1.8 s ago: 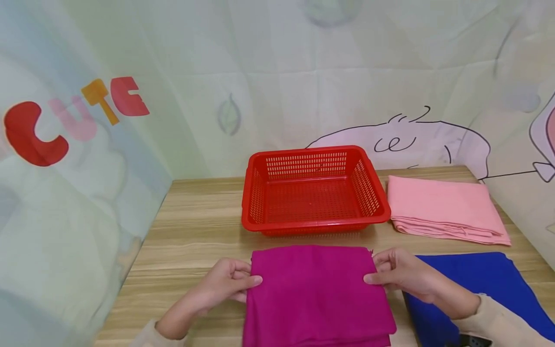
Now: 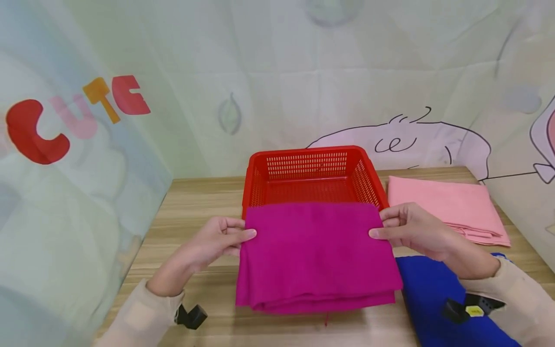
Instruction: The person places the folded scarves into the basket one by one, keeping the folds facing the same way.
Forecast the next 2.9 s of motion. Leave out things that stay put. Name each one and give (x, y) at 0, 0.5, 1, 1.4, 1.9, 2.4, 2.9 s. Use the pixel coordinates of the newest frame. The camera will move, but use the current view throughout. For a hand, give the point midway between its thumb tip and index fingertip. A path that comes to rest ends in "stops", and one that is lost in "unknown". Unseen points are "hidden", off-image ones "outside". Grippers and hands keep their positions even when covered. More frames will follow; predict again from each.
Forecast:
magenta folded scarf: (317, 254) (317, 241) (318, 227) (318, 218) (313, 205) (313, 192) (313, 182)
left hand: (247, 233) (247, 221) (247, 207) (247, 198) (244, 185) (244, 175) (245, 167)
right hand: (359, 229) (361, 217) (366, 203) (359, 194) (354, 183) (358, 171) (355, 158)

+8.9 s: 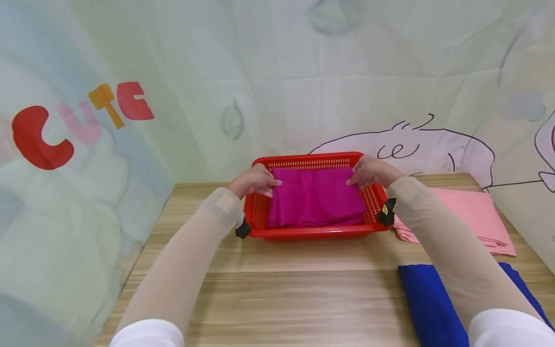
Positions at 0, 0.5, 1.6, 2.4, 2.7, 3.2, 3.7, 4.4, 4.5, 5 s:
left hand: (266, 182) (270, 184) (271, 189) (269, 186) (268, 180) (265, 174) (254, 171) (244, 168) (243, 168) (242, 173)
right hand: (339, 179) (339, 182) (340, 188) (342, 182) (342, 181) (343, 176) (348, 178) (360, 190) (362, 194) (370, 212)

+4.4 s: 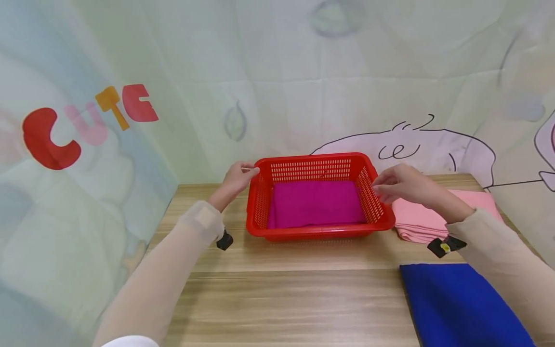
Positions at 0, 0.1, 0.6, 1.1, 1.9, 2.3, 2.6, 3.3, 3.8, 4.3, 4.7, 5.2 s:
left hand: (246, 168) (245, 169) (244, 173) (245, 177) (246, 182) stops
right hand: (361, 189) (363, 193) (371, 211) (379, 231) (392, 257) (396, 274) (397, 286) (399, 296) (401, 295) stops

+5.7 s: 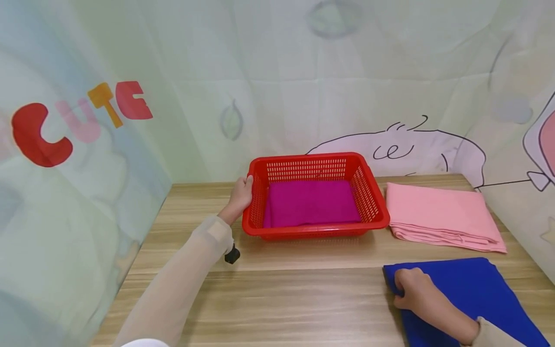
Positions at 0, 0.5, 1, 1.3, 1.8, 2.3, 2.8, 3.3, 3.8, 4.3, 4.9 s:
blue folded scarf: (458, 304) (450, 303) (446, 301) (441, 301) (435, 300) (430, 300) (425, 300) (421, 299) (416, 300) (412, 299) (407, 299)
right hand: (390, 293) (380, 293) (374, 292) (371, 292) (364, 292) (360, 293) (355, 293) (350, 293) (347, 292) (342, 292) (338, 293)

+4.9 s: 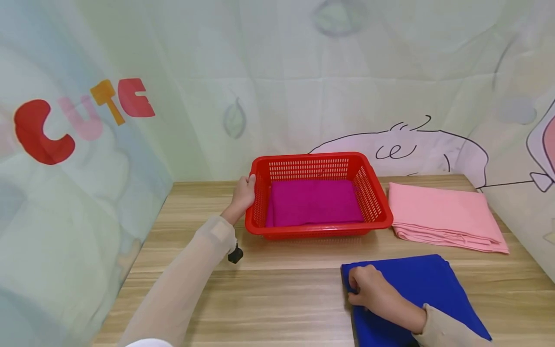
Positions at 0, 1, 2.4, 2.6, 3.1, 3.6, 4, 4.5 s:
blue folded scarf: (413, 299) (405, 298) (388, 295) (385, 296) (378, 296) (372, 296) (367, 297) (360, 297)
right hand: (341, 292) (333, 292) (315, 293) (313, 293) (307, 295) (301, 295) (296, 295) (290, 297)

